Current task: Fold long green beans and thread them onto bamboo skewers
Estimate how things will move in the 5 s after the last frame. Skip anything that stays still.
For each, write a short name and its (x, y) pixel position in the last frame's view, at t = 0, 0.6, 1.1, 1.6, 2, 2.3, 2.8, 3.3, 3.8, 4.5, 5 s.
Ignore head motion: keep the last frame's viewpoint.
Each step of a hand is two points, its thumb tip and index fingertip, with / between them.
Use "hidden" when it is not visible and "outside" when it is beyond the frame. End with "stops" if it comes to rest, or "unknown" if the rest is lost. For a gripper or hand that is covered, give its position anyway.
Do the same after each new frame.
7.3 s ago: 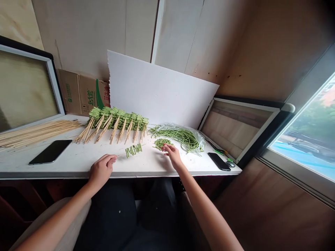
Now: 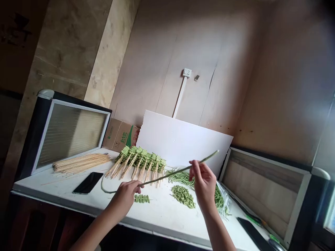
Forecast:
long green bean: (157, 180) (159, 192) (170, 195) (128, 201) (127, 194) (130, 185) (129, 181) (134, 179) (134, 178) (131, 179) (127, 181)
right hand: (192, 163)/(190, 165) (200, 189)/(197, 190) (186, 189)/(178, 188) (177, 195)/(175, 194) (177, 191)/(176, 194) (175, 190)/(174, 192) (173, 192)/(172, 196) (180, 191)/(176, 193) (190, 192)/(189, 194) (183, 187)/(179, 188) (174, 190)/(171, 191)

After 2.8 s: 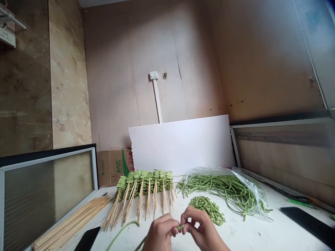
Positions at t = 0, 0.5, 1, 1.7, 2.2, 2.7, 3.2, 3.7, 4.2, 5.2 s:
long green bean: (116, 238) (123, 229) (124, 227) (123, 228) (117, 236) (116, 236) (111, 248) outside outside outside
left hand: (173, 226)/(181, 238) (175, 220)/(177, 235) (176, 220)/(180, 225) (177, 224)/(176, 211) (179, 226)/(179, 223) (177, 232)/(181, 231) (178, 238)/outside (178, 228)/(181, 233) (176, 231)/(179, 241) (178, 230)/(177, 220)
right hand: (182, 223)/(182, 230) (187, 220)/(187, 222) (208, 203)/(208, 207) (195, 204)/(193, 206) (183, 218)/(181, 219) (183, 224)/(181, 228) (186, 234)/(182, 236) (181, 224)/(180, 229) (180, 227)/(180, 231) (180, 223)/(180, 225)

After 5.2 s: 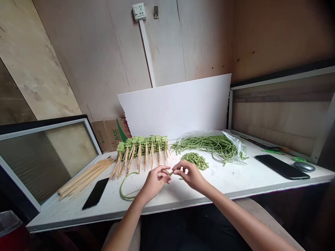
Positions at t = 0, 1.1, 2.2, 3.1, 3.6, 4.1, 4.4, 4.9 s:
long green bean: (124, 197) (125, 198) (126, 195) (131, 192) (131, 194) (134, 191) (137, 189) (140, 188)
left hand: (171, 175)/(171, 169) (171, 175)/(173, 180) (172, 176)/(171, 171) (170, 181)/(172, 188) (170, 174)/(173, 177) (171, 176)/(169, 162) (170, 175)/(171, 171) (172, 175)/(173, 174)
right hand: (173, 170)/(173, 172) (173, 176)/(174, 177) (172, 174)/(172, 175) (177, 179)/(172, 181) (179, 174)/(182, 174) (174, 173)/(172, 172) (174, 171)/(174, 170) (173, 174)/(174, 175)

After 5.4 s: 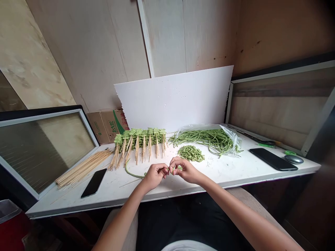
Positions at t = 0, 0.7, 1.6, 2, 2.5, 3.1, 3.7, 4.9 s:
left hand: (168, 168)/(168, 175) (166, 164)/(170, 159) (170, 167)/(172, 169) (170, 169)/(173, 173) (168, 166)/(169, 170) (167, 168)/(170, 163) (168, 168)/(170, 172) (165, 166)/(170, 161)
right hand: (169, 171)/(170, 173) (176, 159)/(177, 163) (171, 168)/(172, 167) (174, 167)/(172, 170) (177, 160)/(179, 162) (174, 161)/(173, 164) (170, 168)/(170, 168) (179, 156)/(177, 160)

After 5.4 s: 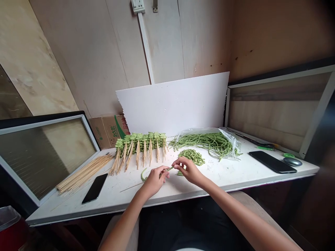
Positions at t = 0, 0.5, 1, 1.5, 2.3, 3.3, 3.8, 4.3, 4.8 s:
long green bean: (146, 179) (149, 177) (147, 174) (149, 176) (166, 174) (159, 169) (162, 171) (165, 170) (164, 174)
left hand: (169, 171)/(171, 169) (171, 174)/(170, 182) (166, 168)/(168, 173) (167, 173)/(174, 171) (167, 172)/(170, 177) (160, 166)/(162, 171) (164, 170)/(168, 166) (165, 170)/(168, 172) (166, 173)/(170, 176)
right hand: (173, 166)/(173, 168) (172, 170)/(172, 173) (176, 166)/(178, 167) (177, 163)/(178, 168) (171, 172)/(171, 172) (179, 167)/(181, 168) (175, 164)/(174, 168) (172, 167)/(171, 169) (172, 172)/(169, 174)

